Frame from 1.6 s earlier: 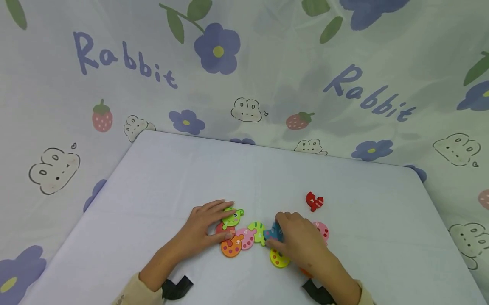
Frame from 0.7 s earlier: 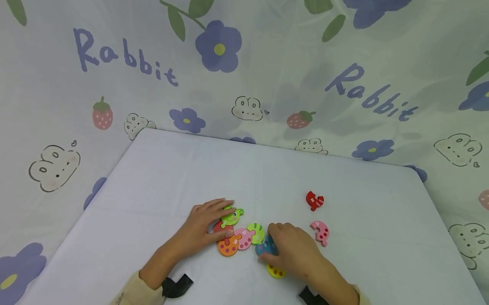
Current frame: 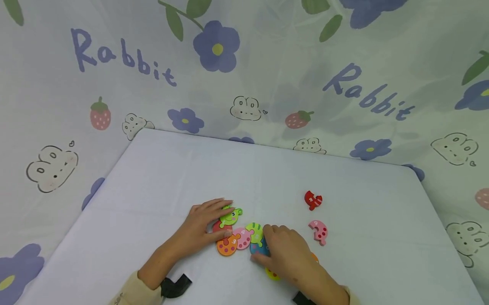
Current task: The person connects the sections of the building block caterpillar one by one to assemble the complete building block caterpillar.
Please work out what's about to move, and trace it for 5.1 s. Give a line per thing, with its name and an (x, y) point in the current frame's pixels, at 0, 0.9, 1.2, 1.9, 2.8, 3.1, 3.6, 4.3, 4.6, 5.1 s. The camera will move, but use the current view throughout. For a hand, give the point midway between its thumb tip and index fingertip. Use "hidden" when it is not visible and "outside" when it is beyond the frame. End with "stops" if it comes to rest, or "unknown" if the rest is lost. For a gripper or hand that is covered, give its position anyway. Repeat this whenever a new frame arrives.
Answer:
yellow dotted caterpillar block: (274, 271) (276, 271) (276, 268) (274, 268) (267, 261) stops
right hand: (255, 253) (267, 252) (273, 265) (269, 275) (268, 270) (293, 271) (306, 267) (314, 234) (311, 232) (312, 209)

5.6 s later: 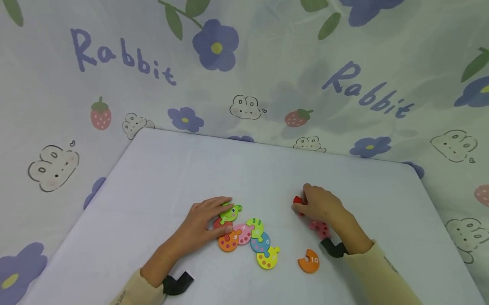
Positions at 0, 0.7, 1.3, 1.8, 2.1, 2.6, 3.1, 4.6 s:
red striped caterpillar block: (300, 204) (301, 212) (293, 225) (281, 249) stops
pink dotted caterpillar block: (320, 229) (320, 229) (320, 229) (320, 229) (320, 229) (320, 229) (320, 230) (293, 244)
right hand: (296, 208) (296, 219) (287, 233) (274, 258) (274, 259) (295, 245) (312, 238) (286, 250)

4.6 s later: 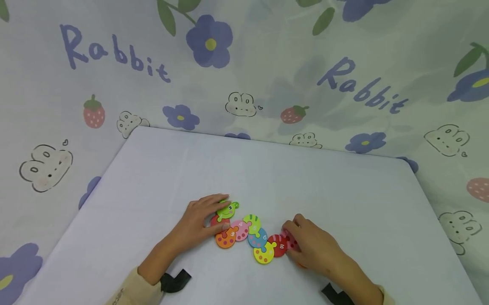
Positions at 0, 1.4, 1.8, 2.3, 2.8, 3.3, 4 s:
caterpillar front section with green head: (233, 225) (233, 225) (233, 225) (233, 225) (236, 224) (244, 222) (249, 219)
blue caterpillar block: (258, 238) (258, 238) (258, 238) (258, 238) (262, 234) (270, 225) (276, 219)
yellow dotted caterpillar block: (264, 253) (264, 253) (264, 253) (264, 253) (270, 247) (280, 237) (287, 230)
red striped caterpillar block: (278, 245) (278, 245) (278, 245) (278, 245) (282, 237) (290, 227) (295, 219)
pink dotted caterpillar block: (290, 240) (288, 238) (288, 238) (288, 238) (292, 230) (298, 219) (303, 211)
orange number 10 tail block: hidden (306, 256) (303, 255) (297, 250) (302, 242) (309, 230) (314, 221)
right hand: (282, 246) (298, 264) (295, 264) (291, 257) (295, 250) (302, 236) (307, 226)

